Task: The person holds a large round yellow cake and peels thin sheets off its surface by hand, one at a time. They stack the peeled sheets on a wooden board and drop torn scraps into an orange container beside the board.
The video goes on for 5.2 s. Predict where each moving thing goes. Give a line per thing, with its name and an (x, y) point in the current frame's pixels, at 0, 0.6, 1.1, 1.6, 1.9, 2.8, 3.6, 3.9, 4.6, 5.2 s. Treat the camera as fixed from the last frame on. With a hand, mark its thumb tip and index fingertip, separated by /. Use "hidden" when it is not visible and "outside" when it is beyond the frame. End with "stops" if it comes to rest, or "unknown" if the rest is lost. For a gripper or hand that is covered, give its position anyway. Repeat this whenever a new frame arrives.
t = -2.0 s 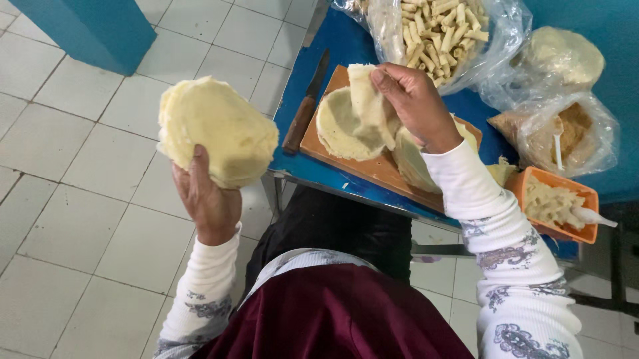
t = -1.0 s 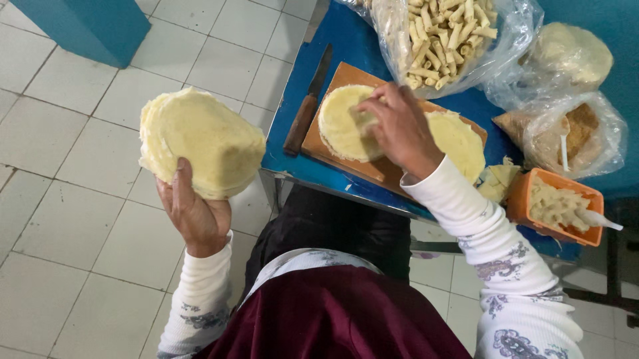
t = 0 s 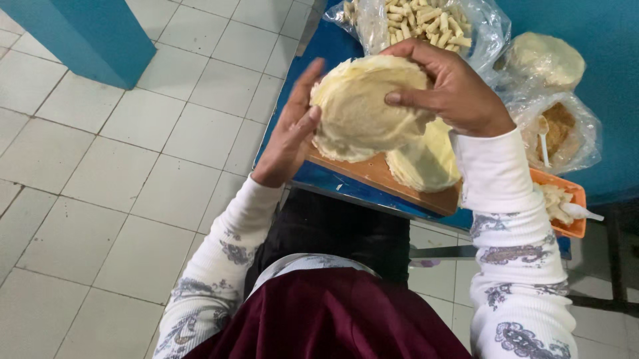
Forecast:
stack of round yellow pastry sheets: (369, 106) (341, 108) (347, 119) (354, 115) (352, 110) (340, 112) (341, 115) (331, 126) (279, 133) (194, 157)
thin round pastry sheet: hidden hidden hidden hidden hidden hidden (355, 118) (361, 114) (339, 108) (360, 96)
left hand: (319, 105)/(328, 73) (304, 102)/(331, 89) (342, 136)/(344, 105) (326, 130)/(344, 106) (332, 141)/(344, 115) (340, 151)/(343, 112) (338, 132)/(343, 111) (321, 137)/(328, 114) (257, 148)/(261, 127) (165, 178)/(165, 155)
right hand: (388, 101)/(381, 66) (343, 139)/(344, 131) (368, 126)/(369, 125) (355, 155)/(356, 146) (352, 144)/(358, 135) (354, 135)/(358, 134) (342, 123)/(356, 110) (366, 96)/(370, 97) (391, 84)/(383, 83) (391, 74)/(380, 66)

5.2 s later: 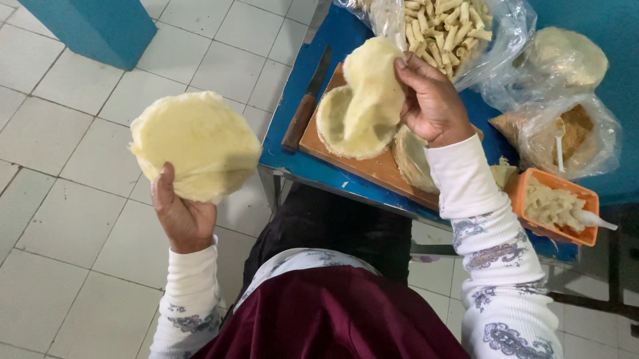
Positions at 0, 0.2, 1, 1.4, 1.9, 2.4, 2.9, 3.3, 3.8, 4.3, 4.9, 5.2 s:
stack of round yellow pastry sheets: (196, 146) (192, 147) (204, 148) (301, 136) (329, 106) (341, 107) (336, 114) (336, 121) (339, 134) (348, 133) stops
thin round pastry sheet: (373, 90) (357, 118) (329, 105) stops
left hand: (165, 167)/(165, 142) (160, 170)/(162, 143) (172, 168)/(175, 141) (259, 148)/(282, 124) (278, 136)/(315, 112) (317, 143)/(329, 120) (323, 149)/(329, 127) (315, 143)/(326, 124) (347, 143)/(340, 119) (356, 142)/(351, 120) (363, 150)/(355, 125) (361, 153)/(354, 128)
right hand: (403, 66)/(392, 56) (380, 89)/(370, 82) (389, 115)/(386, 90) (343, 130)/(326, 108) (328, 166)/(320, 137) (333, 145)/(339, 138) (332, 144)/(342, 130) (338, 144)/(342, 139) (363, 129)/(356, 135) (369, 135)/(369, 135) (369, 135)/(371, 135) (372, 135)/(368, 140)

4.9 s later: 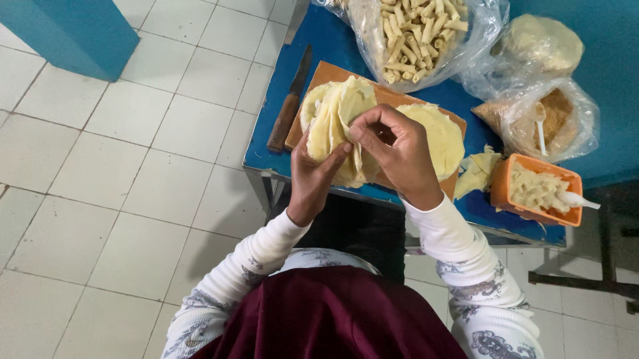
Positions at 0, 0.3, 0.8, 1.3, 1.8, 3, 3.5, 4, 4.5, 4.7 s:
stack of round yellow pastry sheets: (337, 130) (338, 132) (343, 135) (335, 135) (335, 112) (295, 114) (289, 112) (318, 120) (350, 126) (351, 124)
thin round pastry sheet: hidden hidden (357, 126) (360, 121) (365, 111) (435, 94) (478, 84) (463, 102) (436, 138) (436, 138)
left hand: (350, 147)/(341, 123) (349, 150)/(341, 126) (334, 146)/(339, 122) (325, 131)/(332, 115) (333, 137)/(329, 116) (259, 111)/(273, 92) (250, 114)/(268, 93) (315, 131)/(310, 106) (340, 148)/(347, 114) (339, 143)/(348, 113)
right hand: (355, 131)/(357, 131) (357, 131)/(355, 137) (349, 134)/(352, 135) (384, 118)/(377, 118) (358, 114)/(360, 97) (480, 85)/(478, 70) (520, 75)/(517, 58) (508, 78)/(497, 76) (378, 120)/(370, 108) (376, 162)/(373, 143)

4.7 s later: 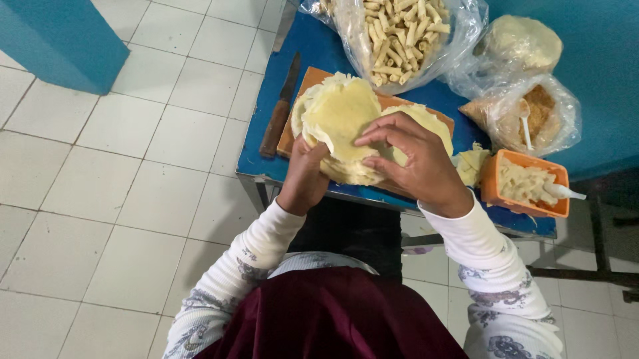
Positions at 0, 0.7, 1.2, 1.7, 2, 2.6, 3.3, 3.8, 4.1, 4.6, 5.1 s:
stack of round yellow pastry sheets: (341, 128) (356, 142) (356, 151) (354, 162) (353, 161) (331, 108) (305, 104) (261, 111) (203, 109) (195, 130) (207, 133)
thin round pastry sheet: hidden hidden hidden hidden hidden (353, 115) (344, 112) (315, 107) (347, 120) (385, 63) (333, 121)
left hand: (331, 146)/(339, 117) (345, 161)/(352, 128) (325, 145)/(343, 126) (343, 160)/(333, 129) (334, 148)/(330, 122) (306, 107)/(319, 97) (267, 109)/(268, 86) (212, 101)/(228, 82) (146, 108)/(172, 80) (142, 130)/(166, 102) (156, 137)/(175, 111)
right hand: (368, 163)/(364, 146) (379, 135)/(376, 120) (389, 121)/(388, 114) (349, 144)/(353, 115) (344, 136)/(344, 107) (378, 110)/(369, 89) (372, 104)/(361, 95) (383, 99)/(374, 95) (379, 96)/(363, 93) (388, 67)/(379, 56) (324, 156)/(313, 129)

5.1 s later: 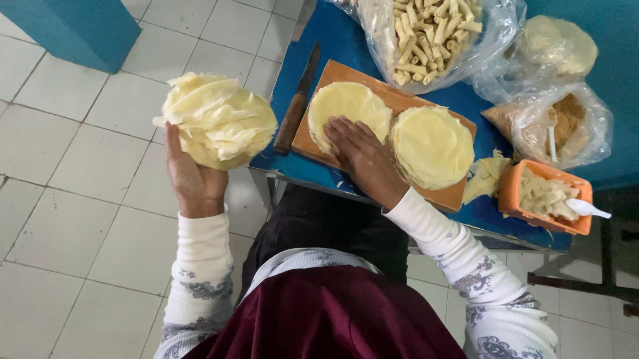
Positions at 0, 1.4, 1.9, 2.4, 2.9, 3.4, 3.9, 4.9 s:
stack of round yellow pastry sheets: (219, 121) (315, 117) (216, 113) (231, 117) (323, 108) (336, 128) (322, 130) (208, 120)
thin round pastry sheet: hidden (392, 91) (344, 107) (348, 116) (361, 91) hidden hidden hidden
thin round pastry sheet: hidden hidden hidden hidden hidden (370, 117) (369, 121) (348, 114)
left hand: (168, 122)/(187, 96) (307, 125)/(292, 99) (195, 119)/(174, 93) (200, 125)/(188, 98) (286, 114)/(305, 87) (338, 123)/(329, 105) (323, 115)/(319, 100) (176, 118)/(160, 93)
right hand: (337, 152)/(327, 123) (436, 59)/(425, 51) (357, 120)/(343, 104) (346, 160)/(338, 139) (336, 140)/(341, 120) (370, 103)/(365, 108) (368, 104)/(360, 99) (350, 157)/(336, 121)

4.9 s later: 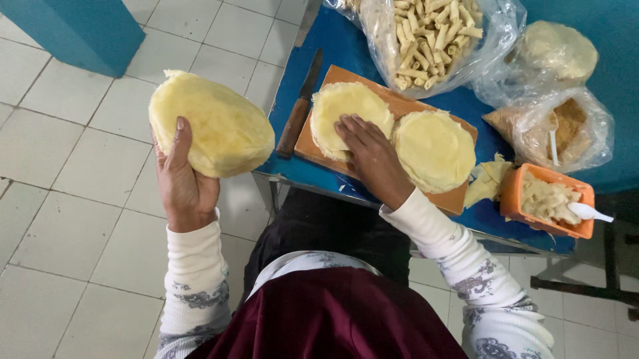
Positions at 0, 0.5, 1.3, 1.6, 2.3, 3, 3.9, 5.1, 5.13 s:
stack of round yellow pastry sheets: (212, 125) (288, 103) (344, 114) (350, 122) (351, 107) (348, 115) (346, 121) (268, 109) (262, 107)
thin round pastry sheet: (350, 119) (371, 112) stops
thin round pastry sheet: hidden hidden hidden hidden hidden (363, 126) (369, 117) (362, 139) (357, 141)
left hand: (180, 123)/(165, 97) (253, 102)/(263, 74) (325, 112)/(339, 92) (344, 124)/(336, 92) (338, 131)/(341, 108) (338, 135)/(341, 112) (349, 128)/(345, 115) (228, 94)/(247, 72) (220, 94)/(239, 73)
right hand: (352, 161)/(338, 125) (357, 137)/(348, 103) (355, 127)/(359, 119) (384, 113)/(378, 116) (356, 137)/(367, 127) (375, 123)/(377, 123) (364, 115)/(381, 110) (412, 143)/(395, 132) (408, 145)/(391, 135)

